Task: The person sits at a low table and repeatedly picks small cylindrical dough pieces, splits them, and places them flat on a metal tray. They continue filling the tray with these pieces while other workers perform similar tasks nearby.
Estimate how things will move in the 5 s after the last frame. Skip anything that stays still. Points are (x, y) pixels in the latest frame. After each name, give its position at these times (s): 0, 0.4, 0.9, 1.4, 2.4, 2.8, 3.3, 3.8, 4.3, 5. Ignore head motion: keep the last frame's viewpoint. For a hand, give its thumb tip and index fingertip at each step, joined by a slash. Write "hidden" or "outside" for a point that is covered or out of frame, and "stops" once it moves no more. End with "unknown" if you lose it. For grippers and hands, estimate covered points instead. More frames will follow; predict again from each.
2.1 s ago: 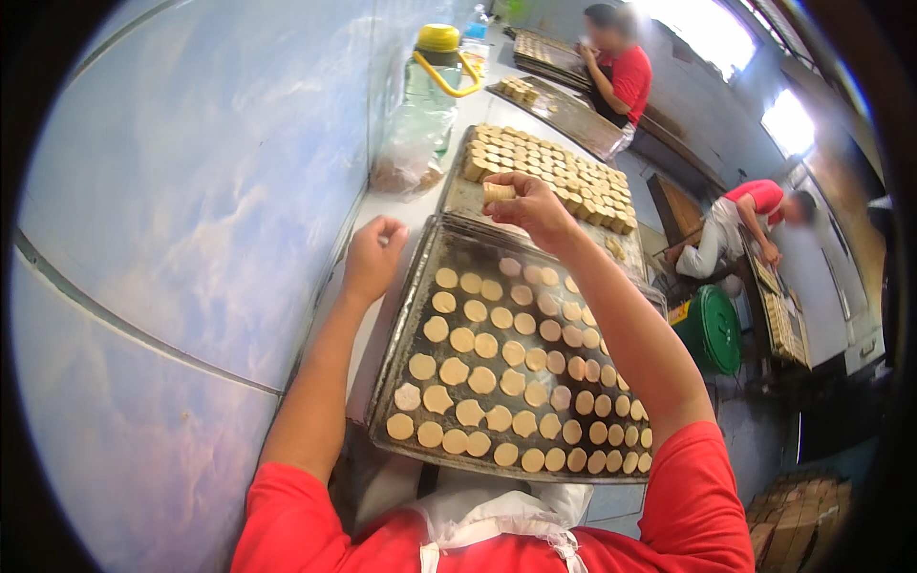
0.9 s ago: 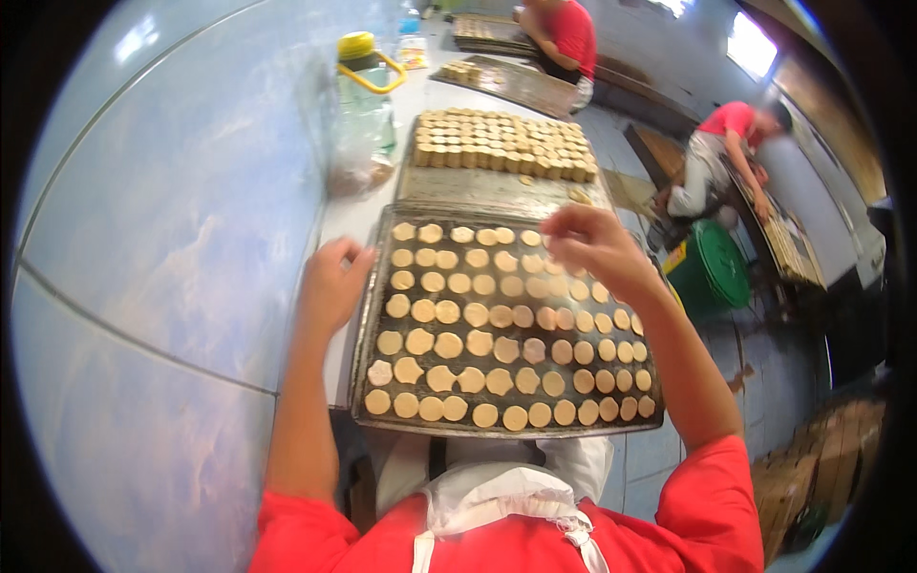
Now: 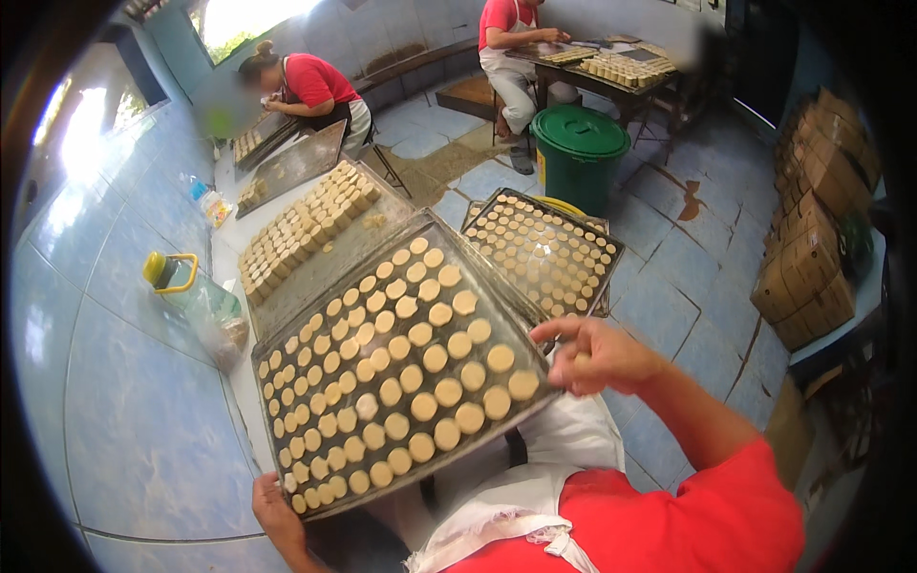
metal baking tray full of dough discs: (390, 370) (378, 370) (594, 179) (553, 207) (549, 249) stops
small cylinder of sliced dough: hidden hidden (704, 306) (618, 294) (560, 285) (433, 352) (428, 371) (440, 374) stops
left hand: (264, 477)/(278, 483) (208, 460)/(250, 450) (400, 398)/(391, 383) (404, 417)/(393, 407) (461, 436)/(445, 369) (439, 392)/(417, 378) (421, 386)/(410, 398) (388, 388)/(400, 392) (405, 388)/(408, 393) (416, 388)/(404, 398)
right hand: (550, 382)/(532, 351) (538, 456)/(498, 443) (705, 283)/(671, 257) (609, 272)/(594, 264) (557, 285)/(544, 276) (422, 362)/(411, 347) (417, 374)/(411, 373) (420, 387)/(415, 377) (419, 398)/(420, 383) (418, 387)/(416, 382)

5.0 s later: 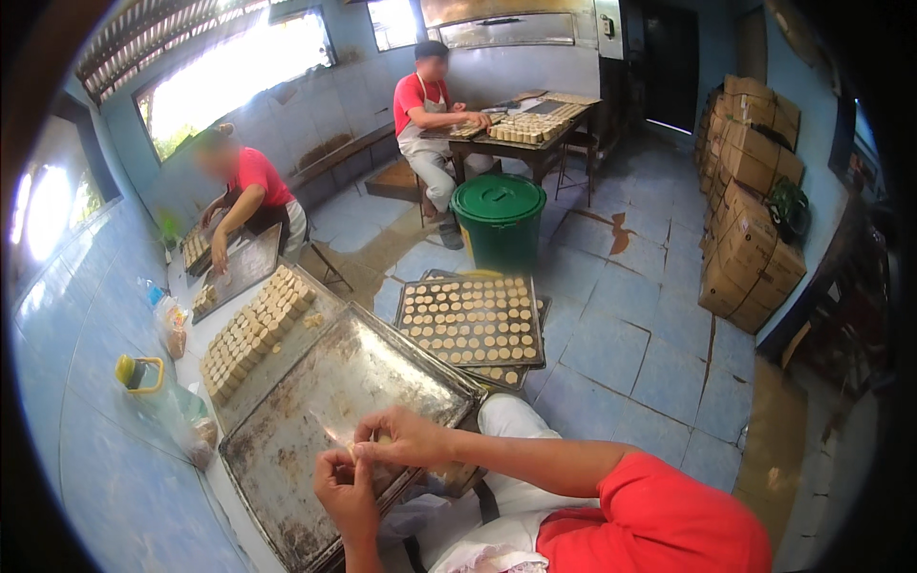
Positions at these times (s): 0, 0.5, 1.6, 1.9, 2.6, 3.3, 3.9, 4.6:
small cylinder of sliced dough: (375, 441) (400, 424) (459, 411) (448, 424) (433, 417) (381, 466) (332, 514) (365, 447)
left hand: (361, 455)/(353, 465) (392, 439)/(388, 439) (430, 433)/(426, 430) (420, 443)/(418, 437) (402, 462)/(392, 447) (490, 516)/(489, 511) (473, 500)/(470, 494) (356, 480)/(348, 474)
right hand: (361, 453)/(361, 450) (407, 435)/(408, 428) (457, 423)/(460, 423) (446, 424)/(447, 426) (433, 431)/(422, 410) (361, 489)/(357, 482) (320, 537)/(321, 534) (368, 461)/(351, 437)

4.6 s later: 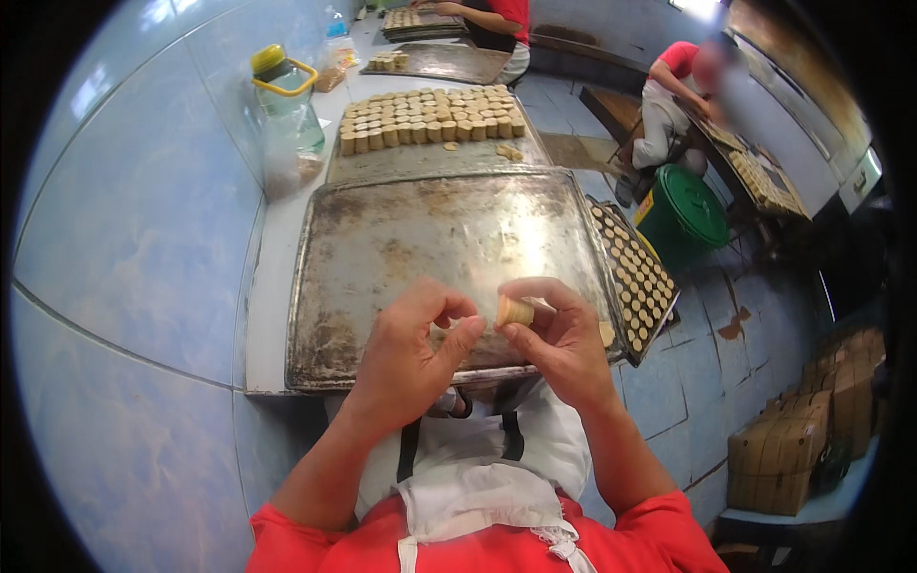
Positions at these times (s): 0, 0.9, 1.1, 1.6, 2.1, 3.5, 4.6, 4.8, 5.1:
small cylinder of sliced dough: (514, 312) (510, 356) (518, 352) (464, 335) (483, 335) (445, 352) (391, 362) (381, 357) (365, 357)
left hand: (483, 340)/(476, 326) (491, 360)/(486, 357) (458, 352)/(452, 346) (439, 340)/(433, 342) (445, 322)/(434, 334) (400, 362)/(392, 361) (371, 368)/(362, 365) (355, 362)/(349, 364) (328, 362)/(319, 362)
right hand: (505, 329)/(507, 291) (505, 366)/(499, 338) (513, 363)/(506, 335) (461, 347)/(458, 317) (452, 334)/(453, 331) (444, 368)/(435, 341) (394, 370)/(403, 362) (391, 366)/(399, 362) (369, 368)/(373, 368)

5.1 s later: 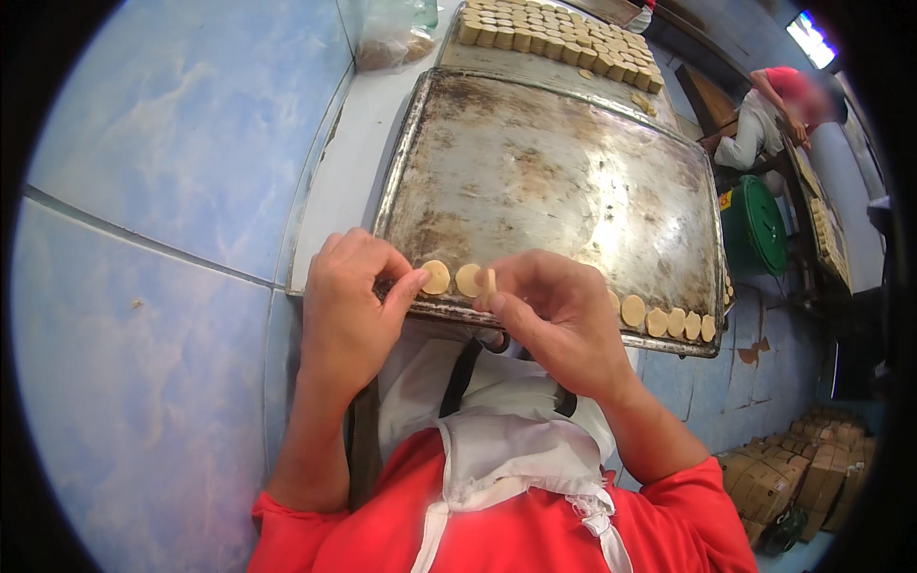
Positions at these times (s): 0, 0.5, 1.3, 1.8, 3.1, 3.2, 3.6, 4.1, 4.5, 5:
small cylinder of sliced dough: (487, 285) (442, 247) hidden hidden hidden hidden hidden hidden hidden hidden
small cylinder of sliced dough: hidden hidden hidden (656, 97) (516, 122) (505, 141) (455, 196) (498, 219) (548, 224) (603, 232)
left hand: (427, 279)/(416, 276) (378, 263)/(363, 265) (349, 214)/(347, 213) (345, 223)/(346, 226) (450, 142)/(450, 144) (469, 143)/(467, 145) (440, 182)/(440, 201) (465, 233)/(447, 230) (465, 239)/(454, 225) (524, 214)/(509, 208)
right hand: (490, 300)/(493, 301) (458, 261)/(465, 258) (652, 104)/(662, 76) (648, 99)/(665, 78) (523, 111)/(520, 108) (500, 133)/(496, 130) (444, 204)/(463, 216) (494, 225)/(499, 241) (536, 243)/(533, 236) (584, 249)/(567, 209)

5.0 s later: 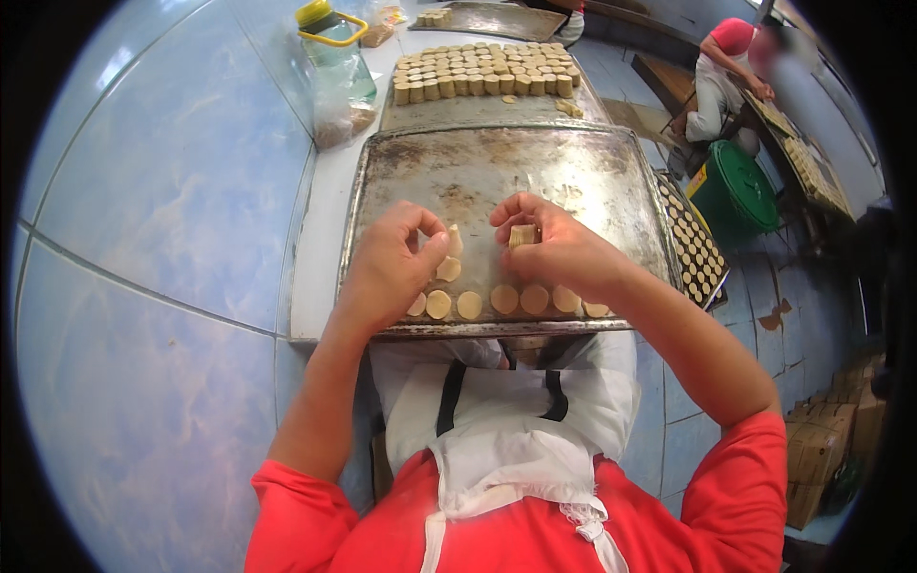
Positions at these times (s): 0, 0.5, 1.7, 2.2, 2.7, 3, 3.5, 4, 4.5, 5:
small cylinder of sliced dough: (521, 236) (519, 254) (531, 251) (603, 250) (623, 260) (623, 256) (646, 267) (671, 270) (673, 242) (659, 235)
left hand: (445, 240)/(438, 238) (501, 248)/(491, 251) (481, 263)/(473, 267) (522, 246)/(505, 244) (566, 230)/(558, 237) (589, 251)/(572, 253) (642, 261)/(626, 261) (663, 264)/(641, 266) (656, 237)/(642, 242) (652, 231)/(640, 231)
right hand: (503, 255)/(488, 226) (517, 254)/(508, 253) (510, 252)/(512, 261) (593, 269)/(577, 244) (617, 266)/(605, 245) (624, 264)/(611, 242) (649, 278)/(635, 258) (675, 275)/(660, 256) (673, 243)/(672, 242) (660, 236)/(659, 243)

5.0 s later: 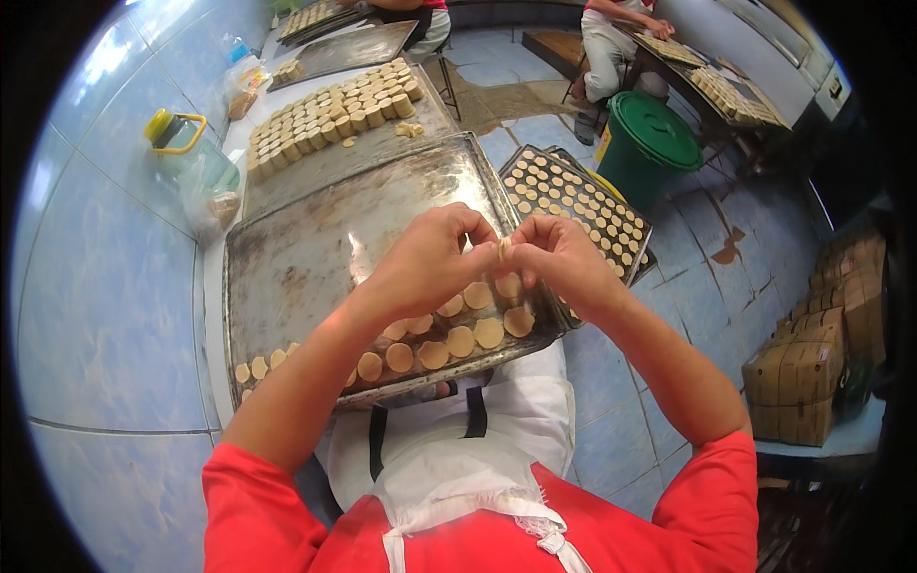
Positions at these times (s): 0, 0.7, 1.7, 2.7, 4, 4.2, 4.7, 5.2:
small cylinder of sliced dough: (506, 249) (453, 263) hidden hidden hidden hidden hidden hidden
small cylinder of sliced dough: hidden hidden (402, 106) (377, 167) (382, 259) (377, 259) (347, 266) (317, 274)
left hand: (493, 248)/(483, 251) (437, 278)/(426, 280) (218, 355)/(219, 356) (215, 336)/(220, 337) (343, 284)/(340, 288) (346, 285)/(342, 291) (315, 284)/(315, 283) (303, 285)/(309, 291)
right hand: (503, 251)/(510, 256) (459, 272)/(456, 275) (429, 108)/(439, 87) (364, 156)/(359, 152) (373, 266)/(382, 273) (364, 256)/(373, 267) (354, 279)/(358, 263) (307, 275)/(321, 272)

